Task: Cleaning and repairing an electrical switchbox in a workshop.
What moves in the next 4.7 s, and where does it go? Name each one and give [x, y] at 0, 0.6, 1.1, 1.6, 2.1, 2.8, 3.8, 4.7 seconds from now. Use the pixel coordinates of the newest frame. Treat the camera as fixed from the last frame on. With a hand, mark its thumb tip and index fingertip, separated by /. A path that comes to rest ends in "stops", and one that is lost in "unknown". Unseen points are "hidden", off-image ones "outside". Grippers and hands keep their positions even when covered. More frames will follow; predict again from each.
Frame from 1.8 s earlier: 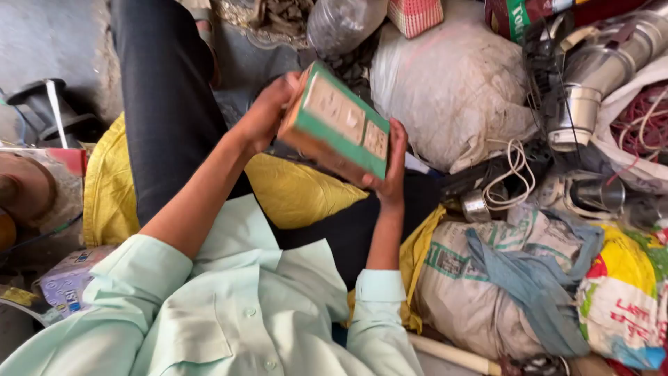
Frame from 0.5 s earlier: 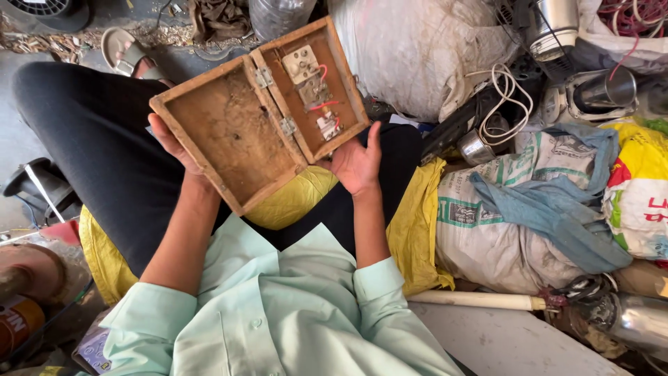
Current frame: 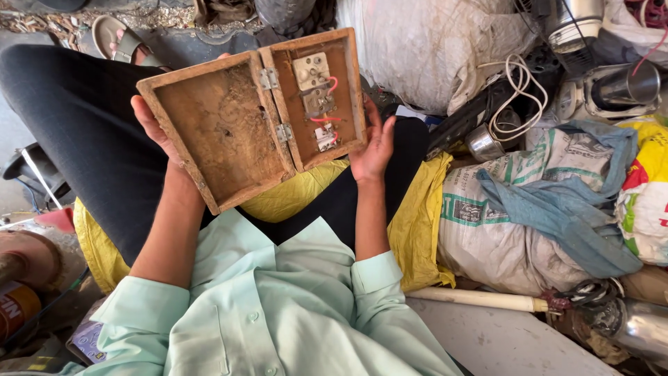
hinged wooden switchbox: [261, 117] [273, 125] [270, 115] [249, 97] [87, 37] outside outside [211, 57]
brown cleaning rag: [228, 9] [228, 9] [228, 9] [228, 9] [228, 9] [228, 9] [266, 8] [216, 21]
left hand: [128, 102]/[207, 60] [129, 102]/[207, 65] [135, 94]/[225, 59] [126, 86]/[188, 51] outside outside outside [149, 40]/[186, 2]
right hand: [398, 120]/[366, 96] [407, 127]/[375, 102] [403, 122]/[370, 94] [396, 114]/[377, 93] [378, 107]/[366, 92] [217, 14]/[244, 11] [328, 11]/outside [190, 30]/[191, 10]

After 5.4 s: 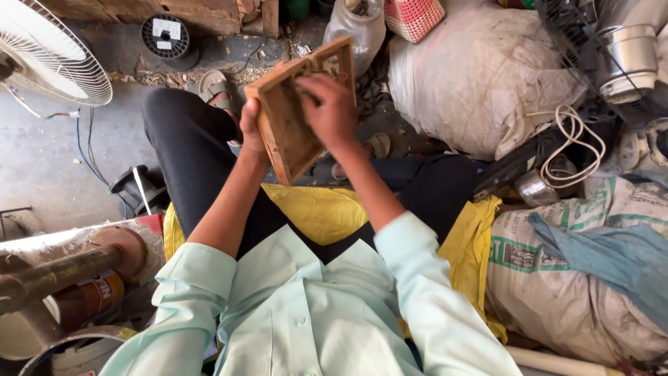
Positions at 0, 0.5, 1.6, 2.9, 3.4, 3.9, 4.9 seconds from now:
brown cleaning rag: [306, 89] [311, 128] [293, 109] [320, 105] [312, 139] [317, 138] [311, 129]
left hand: [246, 99]/[281, 63] [253, 104]/[277, 67] [268, 105]/[285, 70] [278, 109]/[303, 84] [275, 108]/[294, 73] [268, 113]/[283, 70] [266, 110]/[290, 75]
right hand: [301, 92]/[299, 78] [312, 132]/[313, 126] [289, 108]/[286, 107] [323, 107]/[320, 90] [316, 144]/[308, 136] [309, 151]/[303, 141] [305, 144]/[301, 135]

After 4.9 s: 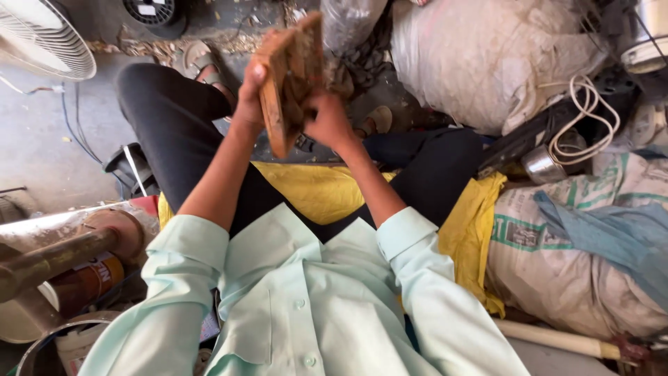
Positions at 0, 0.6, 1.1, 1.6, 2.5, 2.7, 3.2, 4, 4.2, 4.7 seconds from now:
hinged wooden switchbox: [289, 81] [298, 91] [288, 90] [280, 88] [278, 76] [276, 87] [285, 112] [293, 103] [292, 111] [282, 116]
brown cleaning rag: [308, 94] [309, 81] [310, 74] [317, 118] [306, 103] [316, 118] [298, 48] [323, 96] [326, 86] [308, 78]
left hand: [256, 71]/[283, 31] [271, 71]/[297, 43] [289, 69]/[277, 35] [271, 57]/[259, 30] [268, 54]/[255, 33] [261, 53]/[246, 31] [277, 71]/[299, 59] [277, 76]/[304, 54] [294, 91]/[308, 62] [277, 80]/[295, 54]
right hand: [302, 111]/[298, 100] [301, 83]/[298, 74] [307, 78]/[305, 68] [336, 114]/[332, 116] [283, 138]/[290, 133] [322, 143]/[326, 148] [294, 58]/[290, 50] [337, 71]/[327, 67] [330, 82]/[320, 74] [308, 104]/[308, 84]

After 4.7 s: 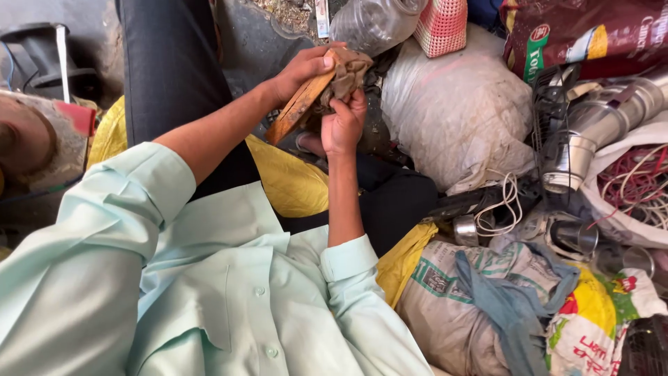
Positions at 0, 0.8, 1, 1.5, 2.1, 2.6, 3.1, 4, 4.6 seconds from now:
hinged wooden switchbox: [306, 96] [305, 83] [306, 87] [304, 81] [302, 82] [306, 88] [308, 83] [328, 82] [336, 86]
brown cleaning rag: [347, 75] [348, 62] [351, 60] [345, 70] [339, 58] [338, 68] [346, 60] [320, 99] [357, 84]
left hand: [329, 63]/[345, 47] [318, 37]/[340, 41] [325, 47]/[341, 36] [318, 35]/[341, 48] [315, 34]/[339, 49] [325, 46]/[338, 46] [316, 33]/[337, 46] [311, 24]/[344, 32] [302, 25]/[342, 35]
right hand: [332, 98]/[343, 81] [334, 63]/[349, 61] [339, 57]/[348, 65] [340, 77]/[350, 71] [332, 80]/[337, 83] [319, 80]/[321, 69] [343, 75]/[351, 62] [328, 101]/[326, 91] [351, 99]/[350, 90]

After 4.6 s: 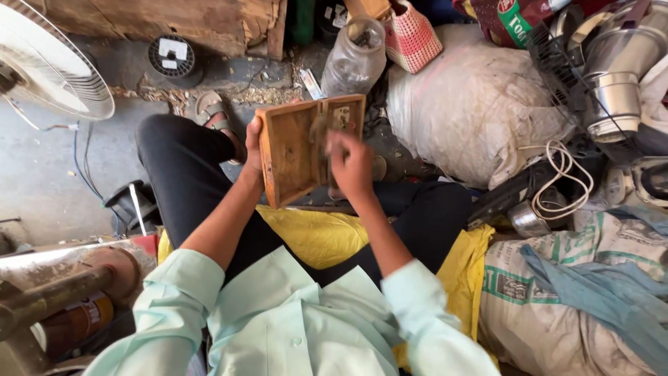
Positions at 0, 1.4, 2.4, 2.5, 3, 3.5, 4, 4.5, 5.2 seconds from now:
hinged wooden switchbox: [308, 146] [312, 118] [305, 131] [301, 130] [325, 131] [333, 147] [323, 151] [319, 142] [301, 139]
brown cleaning rag: [326, 136] [377, 157] [345, 155] [341, 162] [343, 163] [358, 151] [342, 148] [336, 148] [333, 157]
left hand: [255, 119]/[297, 106] [261, 107]/[293, 86] [254, 113]/[287, 93] [242, 112]/[278, 89] [344, 175]/[326, 114] [342, 182]/[332, 119] [332, 171]/[321, 109] [327, 170]/[317, 113] [271, 125]/[292, 95]
right hand: [327, 150]/[322, 143] [403, 152]/[413, 149] [323, 169]/[324, 164] [333, 178]/[334, 173] [336, 165]/[326, 154] [363, 147]/[345, 138] [337, 152]/[328, 144] [315, 149]/[305, 141] [302, 175]/[301, 167]

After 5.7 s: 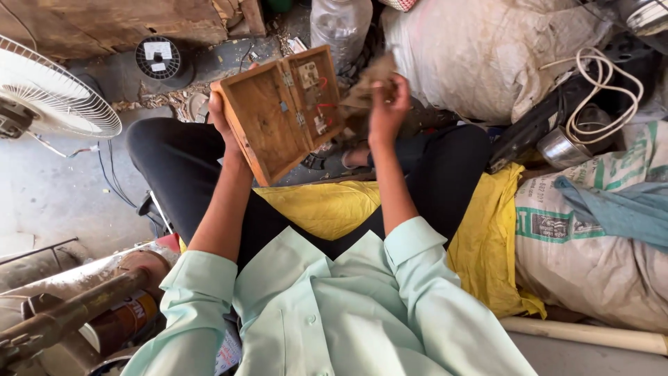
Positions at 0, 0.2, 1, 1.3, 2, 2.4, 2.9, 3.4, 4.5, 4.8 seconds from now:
hinged wooden switchbox: [282, 113] [284, 116] [289, 121] [285, 119] [280, 119] [283, 115] [269, 106] [281, 119] [287, 79] [277, 78]
brown cleaning rag: [367, 92] [336, 89] [327, 89] [331, 118] [325, 112] [319, 109] [400, 116] [364, 130] [367, 134] [396, 111]
left hand: [209, 94]/[252, 66] [219, 93]/[266, 70] [233, 97]/[278, 75] [221, 95]/[267, 75] [211, 94]/[260, 72] [215, 91]/[263, 66] [179, 93]/[229, 63] [188, 99]/[230, 74] [271, 102]/[294, 94] [265, 98]/[282, 91]
right hand: [375, 82]/[385, 76] [315, 107]/[313, 91] [307, 109]/[297, 86] [328, 151]/[324, 151] [313, 147]/[312, 145] [311, 132]/[308, 120] [438, 101]/[432, 88] [360, 107]/[347, 95] [376, 91]/[379, 87] [441, 79]/[426, 71]

